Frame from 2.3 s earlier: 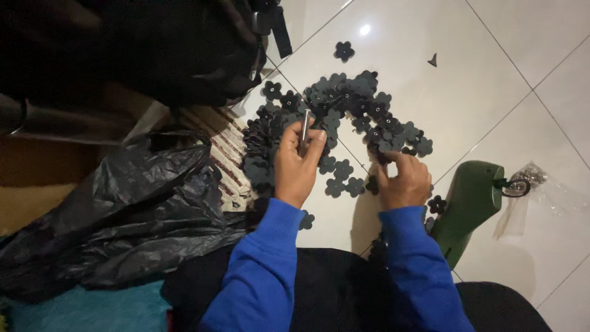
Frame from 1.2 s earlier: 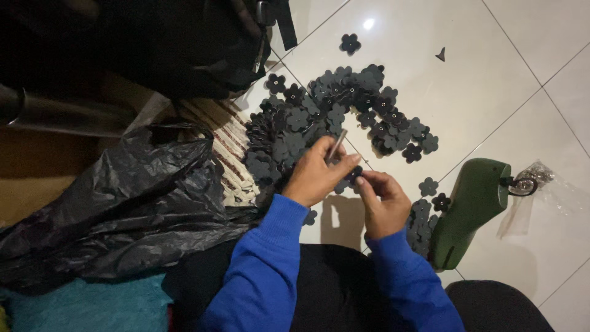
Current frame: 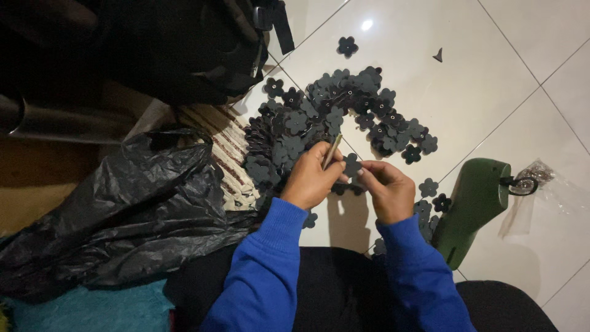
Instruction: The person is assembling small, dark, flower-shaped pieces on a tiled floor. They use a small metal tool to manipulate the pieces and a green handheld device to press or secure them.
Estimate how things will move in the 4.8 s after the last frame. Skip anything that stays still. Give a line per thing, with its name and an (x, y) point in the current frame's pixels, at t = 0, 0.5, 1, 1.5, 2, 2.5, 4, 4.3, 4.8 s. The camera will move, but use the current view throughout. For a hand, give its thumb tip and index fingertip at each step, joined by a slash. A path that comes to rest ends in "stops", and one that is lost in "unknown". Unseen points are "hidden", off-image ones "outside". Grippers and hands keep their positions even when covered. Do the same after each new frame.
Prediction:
right hand: (363, 173)/(362, 165) (363, 169)/(365, 159) (353, 173)/(360, 157) (347, 177)/(350, 154) (350, 179)/(362, 153) (347, 181)/(351, 156) (354, 178)/(357, 172) stops

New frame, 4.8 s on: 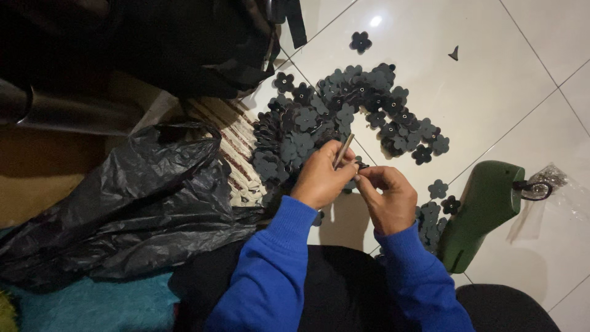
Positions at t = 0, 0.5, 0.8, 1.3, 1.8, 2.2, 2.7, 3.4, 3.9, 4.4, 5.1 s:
thin metal rod tool: (343, 150) (346, 152) (347, 153) (333, 141) (333, 142) (332, 142) (332, 144) (334, 146) (338, 148) (329, 140) (331, 143)
dark flower-shaped piece: (360, 166) (362, 169) (361, 168) (381, 155) (374, 166) (374, 167) hidden hidden hidden hidden hidden
dark flower-shaped piece: hidden hidden hidden hidden hidden hidden hidden (391, 144) (366, 160) (351, 150) (353, 150)
left hand: (356, 165)/(350, 159) (359, 171)/(353, 161) (355, 172)/(349, 159) (352, 149)/(338, 151) (353, 149)/(341, 150) (352, 149)/(340, 150) (352, 149)/(341, 152) (352, 153)/(341, 153) (360, 162)/(348, 154) (346, 153)/(337, 149) (348, 150)/(340, 147)
right hand: (359, 177)/(364, 173) (363, 177)/(372, 167) (364, 181)/(370, 167) (384, 162)/(386, 155) (388, 179)/(390, 170) (374, 168)/(378, 165) (375, 178)/(380, 175) (404, 144)/(408, 141) (378, 163)/(373, 160) (373, 129)/(372, 122) (360, 162)/(362, 153)

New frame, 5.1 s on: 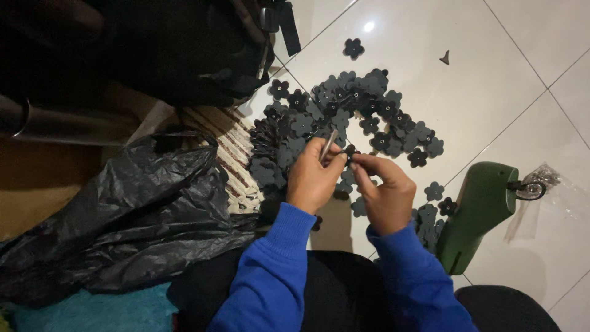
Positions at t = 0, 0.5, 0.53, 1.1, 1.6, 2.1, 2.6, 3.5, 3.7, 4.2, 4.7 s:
thin metal rod tool: (327, 148) (332, 150) (333, 150) (338, 153) (342, 151) (345, 156) (335, 152) (333, 150) (324, 142) (326, 144) (332, 148)
dark flower-shaped piece: (349, 154) (353, 157) (353, 157) (355, 162) (357, 165) (358, 167) (368, 163) hidden hidden hidden hidden
dark flower-shaped piece: hidden hidden hidden hidden hidden hidden (415, 158) (351, 157) (346, 149) (346, 152) (350, 157)
left hand: (344, 155)/(336, 152) (346, 161)/(341, 155) (347, 160)/(341, 155) (348, 162)/(346, 157) (349, 166)/(347, 159) (349, 174)/(347, 161) (352, 162)/(340, 157) (355, 164)/(338, 153) (342, 150)/(332, 149) (343, 151)/(334, 148) (343, 154)/(337, 150)
right hand: (356, 166)/(358, 157) (357, 168)/(358, 156) (357, 168)/(358, 156) (358, 171)/(359, 162) (365, 171)/(365, 160) (359, 179)/(364, 162) (412, 166)/(410, 161) (359, 166)/(362, 162) (362, 140)/(361, 135) (355, 128)/(359, 127) (356, 169)/(358, 163)

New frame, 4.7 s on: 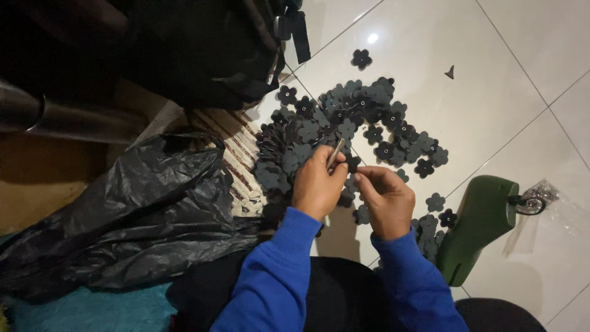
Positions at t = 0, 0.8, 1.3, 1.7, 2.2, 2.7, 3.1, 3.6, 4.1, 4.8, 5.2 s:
dark flower-shaped piece: (352, 164) (356, 166) (355, 167) (354, 167) (354, 167) (356, 176) (360, 160) (358, 175) stops
dark flower-shaped piece: (384, 151) (384, 151) (384, 151) (384, 151) (384, 151) (384, 151) (384, 151) (384, 151) (384, 151) (385, 149) (377, 167)
left hand: (346, 161)/(340, 157) (349, 170)/(345, 165) (347, 173)/(345, 168) (346, 167)/(340, 161) (350, 169)/(342, 156) (353, 174)/(343, 165) (351, 159)/(341, 158) stops
right hand: (358, 177)/(360, 171) (358, 176)/(368, 160) (356, 174)/(365, 153) (350, 186)/(355, 157) (361, 177)/(364, 171) (360, 182)/(361, 176) (363, 164)/(362, 163) (361, 193)/(363, 182) (363, 180)/(361, 175) (391, 155)/(386, 142) (383, 172)/(385, 158)

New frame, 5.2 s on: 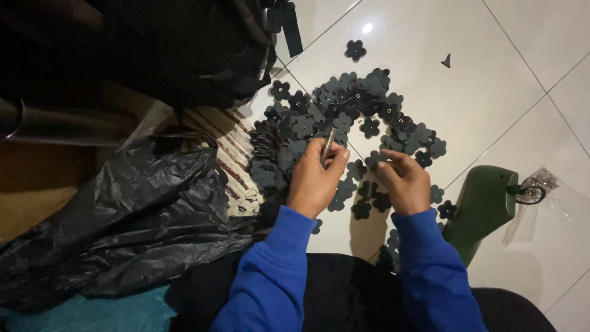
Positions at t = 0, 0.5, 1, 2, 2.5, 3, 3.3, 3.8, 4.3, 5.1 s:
right hand: (381, 165)/(382, 151) (390, 169)/(393, 162) (379, 166)/(382, 169) (355, 158)/(357, 150) (364, 128)/(369, 118) (362, 151)/(363, 144) (356, 160)/(355, 146) (352, 166)/(355, 155) (350, 166)/(356, 157) (356, 169)/(359, 163)

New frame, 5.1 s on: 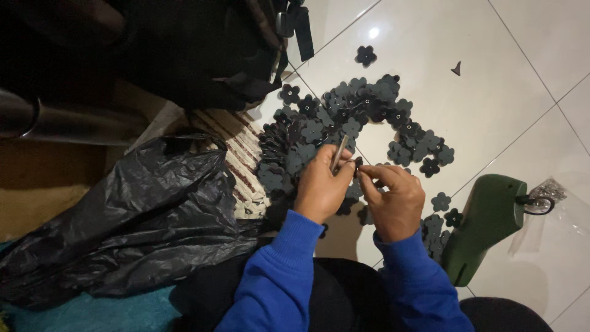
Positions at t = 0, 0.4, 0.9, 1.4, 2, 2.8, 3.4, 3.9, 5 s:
dark flower-shaped piece: (358, 165) (361, 167) (359, 164) (361, 168) (359, 171) (362, 176) (374, 147) stops
dark flower-shaped piece: hidden hidden hidden hidden hidden hidden (403, 154) (406, 157) (362, 171)
left hand: (352, 162)/(346, 155) (354, 164)/(351, 159) (352, 164)/(348, 155) (354, 167)/(351, 160) (351, 170)/(346, 156) (349, 178)/(344, 171) (350, 159)/(343, 155) (353, 160)/(344, 157) (356, 170)/(350, 161)
right hand: (363, 174)/(365, 168) (361, 175)/(367, 165) (363, 175)/(364, 169) (363, 175)/(373, 168) (374, 177)/(372, 167) (370, 186)/(375, 172) (406, 160)/(412, 154) (403, 163)/(414, 155) (367, 182)/(375, 170)

